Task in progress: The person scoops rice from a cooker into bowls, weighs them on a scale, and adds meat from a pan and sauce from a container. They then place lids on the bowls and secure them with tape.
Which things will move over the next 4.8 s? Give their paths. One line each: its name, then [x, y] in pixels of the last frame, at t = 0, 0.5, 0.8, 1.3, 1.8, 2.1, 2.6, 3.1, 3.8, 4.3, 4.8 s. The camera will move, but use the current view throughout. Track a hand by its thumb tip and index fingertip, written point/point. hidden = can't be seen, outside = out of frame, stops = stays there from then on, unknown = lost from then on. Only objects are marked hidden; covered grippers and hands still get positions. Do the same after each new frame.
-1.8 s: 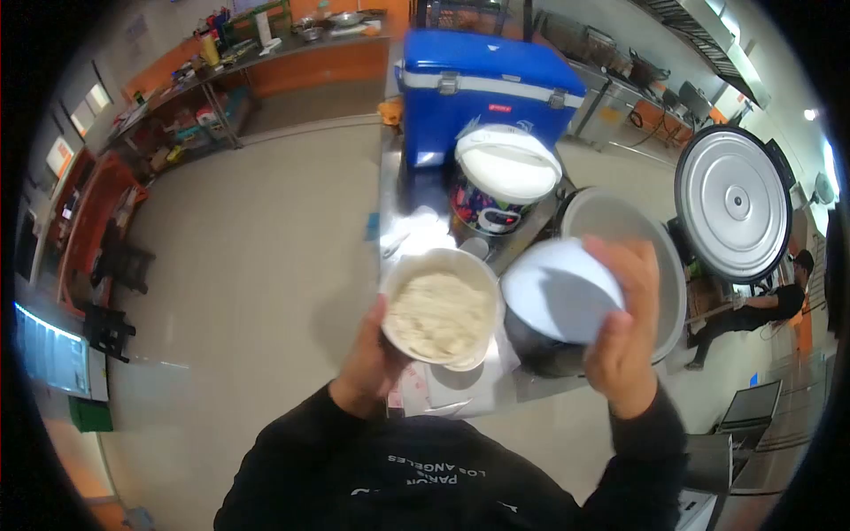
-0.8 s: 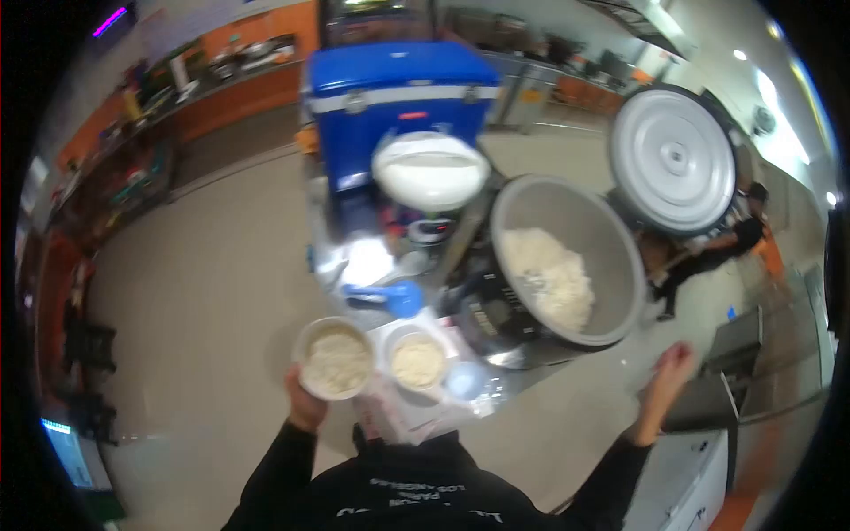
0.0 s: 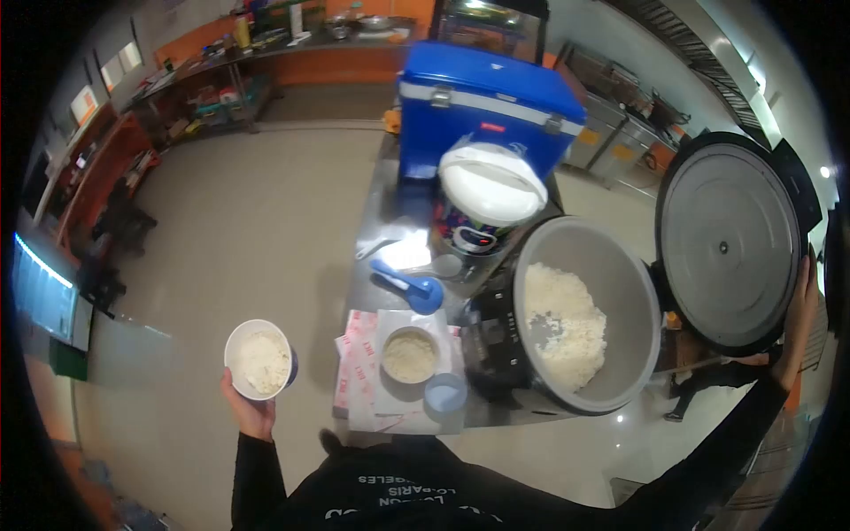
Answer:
paper bowl of rice: [259, 360] [183, 408] [159, 365] [157, 238] [172, 161] [204, 100] [239, 55] [264, 37] [302, 27] stops
paper bowl of rice: [409, 356] [409, 356] [401, 356] [386, 303] [294, 130] [281, 86] [294, 46] [317, 42] stops
rice cooker lid: [728, 246] [596, 304] [605, 306] [605, 306] hidden hidden hidden hidden hidden hidden hidden
left hand: [224, 371]/[248, 350] [158, 412]/[174, 394] [136, 370]/[153, 354] [140, 238]/[159, 231] [159, 162]/[172, 160] [191, 99]/[202, 100] [228, 55]/[235, 57] [257, 36]/[261, 37] [294, 22]/[297, 27] [294, 32]/[295, 37] [290, 35]/[292, 40]
right hand: [802, 264]/[809, 250] [526, 417]/[551, 402] [407, 379]/[410, 378] [376, 325]/[389, 330] [289, 141]/[296, 145] [279, 92]/[284, 95] [296, 44]/[300, 47] [316, 40]/[319, 45] [310, 27]/[310, 30] stops

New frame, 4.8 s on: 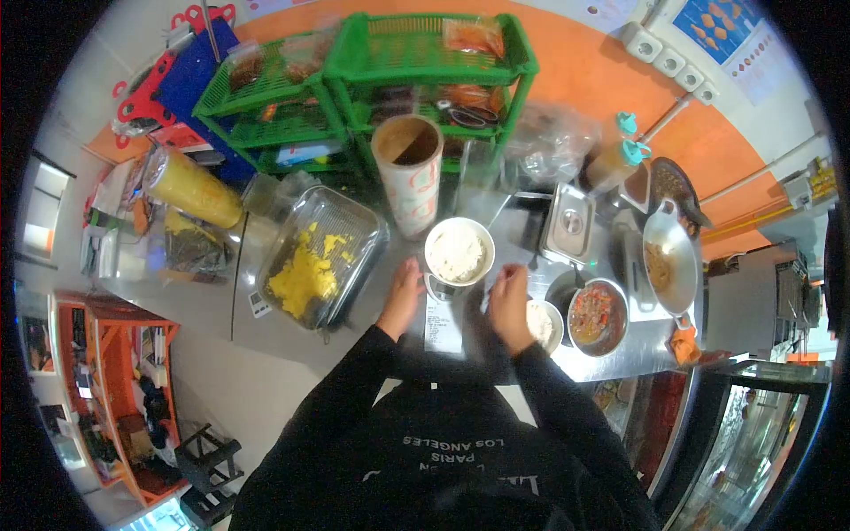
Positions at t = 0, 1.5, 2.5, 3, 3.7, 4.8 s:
left hand: [413, 265]/[416, 261] [392, 403]/[386, 382] [540, 419]/[542, 406] [547, 413]/[550, 404] [550, 419]/[551, 411] [572, 487]/[569, 462]
right hand: [492, 278]/[496, 268] outside [592, 465]/[598, 468] [598, 466]/[603, 468] [592, 469]/[595, 470] [586, 500]/[578, 496]

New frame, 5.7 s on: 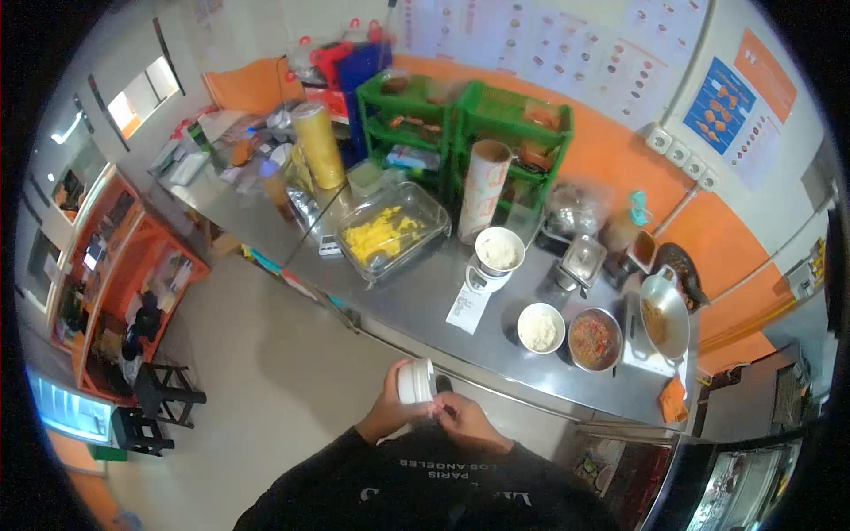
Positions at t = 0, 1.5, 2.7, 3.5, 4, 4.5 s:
stack of white bowl inserts: [416, 381] [394, 259] [418, 244] [424, 253] [424, 258] [422, 263]
white divided bowl insert: hidden hidden hidden [451, 266] [543, 325] [543, 320]
left hand: [434, 407]/[412, 362] [390, 256]/[394, 240] [422, 257]/[417, 230] [427, 264]/[421, 230] [419, 260]/[425, 237] [419, 266]/[423, 242]
right hand: [436, 407]/[432, 406] [492, 248]/[501, 222] [419, 258]/[419, 253] [466, 271]/[466, 272] [535, 347]/[535, 336] [532, 329]/[546, 308]

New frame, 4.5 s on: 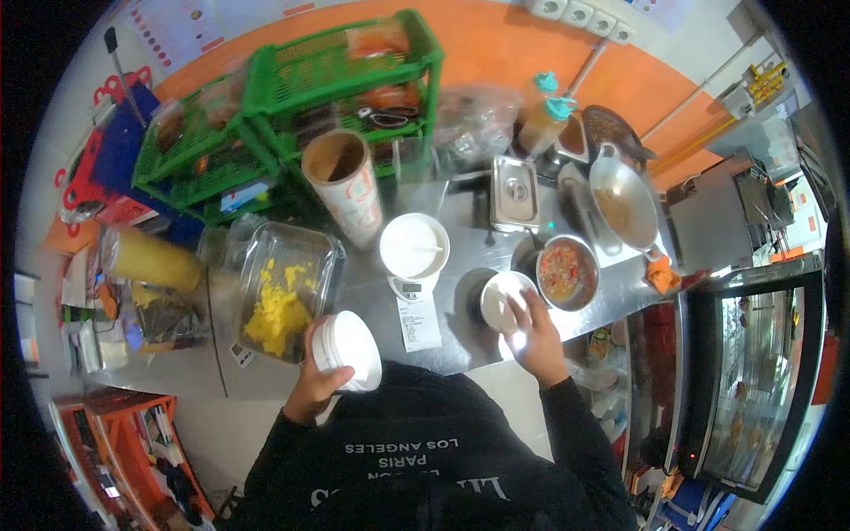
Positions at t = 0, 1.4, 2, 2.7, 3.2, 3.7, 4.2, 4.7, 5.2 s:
stack of white bowl inserts: [347, 350] [554, 389] [627, 413] [647, 419] stops
sliding glass door of food warmer: hidden [762, 352] [762, 352] [762, 352] [762, 352] [762, 352] [773, 343] [764, 373] [767, 406]
left hand: [349, 371]/[328, 321] [444, 403]/[453, 381] [481, 504]/[465, 495] [526, 501]/[511, 500] [485, 475]/[476, 474] [506, 401]/[494, 397] [591, 353]/[581, 351] [595, 344]/[590, 340] [609, 343]/[599, 335]
right hand: [506, 330]/[511, 301] [521, 418]/[521, 408] [594, 446]/[599, 446] [622, 416]/[620, 418] [577, 418]/[573, 421] [676, 372]/[681, 367] [759, 328]/[767, 318] [757, 355]/[762, 354] [766, 381]/[769, 388]

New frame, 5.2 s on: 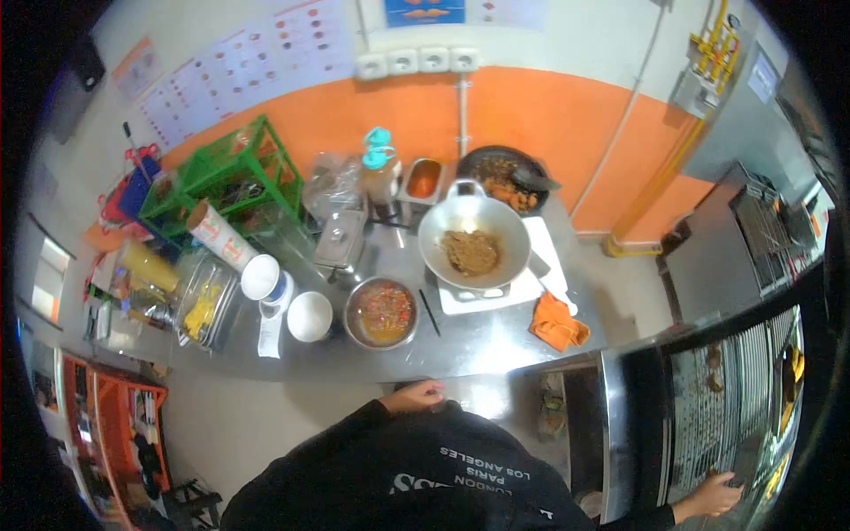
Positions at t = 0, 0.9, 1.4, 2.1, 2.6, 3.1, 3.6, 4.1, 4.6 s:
steel food pan with lid: hidden [750, 455] [742, 455] [694, 458] [516, 355] [500, 327] [483, 319] [462, 309] [432, 296]
steel pan lid: [340, 239] [340, 239] [340, 239] [340, 239] [340, 239] [340, 239] [350, 236] [366, 236] [399, 245]
left hand: [441, 398]/[443, 389] [457, 397]/[461, 390] [458, 392]/[463, 385] [441, 383]/[449, 377] [395, 368]/[407, 360] [298, 358]/[310, 350] [261, 379]/[267, 369] [249, 386]/[256, 379] [248, 372]/[252, 369]
right hand: [738, 475]/[745, 483] [746, 473]/[747, 463] [746, 484]/[737, 480] [691, 492]/[684, 491] [528, 380]/[527, 379] [511, 350]/[520, 342] [353, 234]/[365, 227] [358, 231]/[368, 225] [396, 245]/[410, 247]

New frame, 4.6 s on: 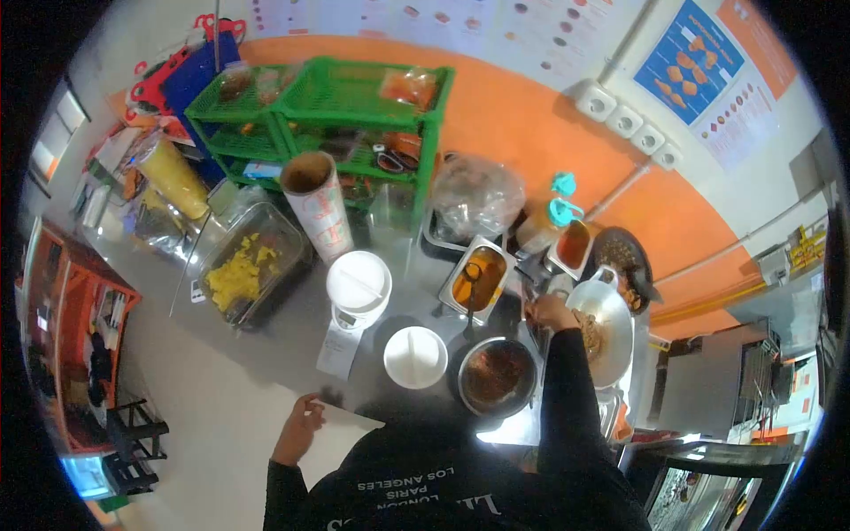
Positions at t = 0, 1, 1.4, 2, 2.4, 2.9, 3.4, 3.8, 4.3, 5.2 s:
small black ladle: [473, 275] [487, 292] [481, 299] [489, 312] [489, 319] hidden hidden hidden hidden hidden
left hand: [318, 407]/[316, 396] [441, 314]/[448, 322] [445, 301]/[460, 314] [378, 352]/[406, 345] [292, 478]/[286, 474] [323, 524]/[325, 520] [221, 471]/[219, 467] [181, 416]/[184, 418] [146, 371]/[148, 379] [141, 360]/[142, 361]
right hand: [528, 306]/[536, 309] [519, 320]/[515, 306] [503, 353]/[509, 326] [511, 360]/[511, 335] [504, 368]/[516, 347] [481, 358]/[491, 340] [343, 354]/[336, 337] [142, 343]/[140, 336] [152, 300]/[153, 291] [150, 254]/[154, 253]

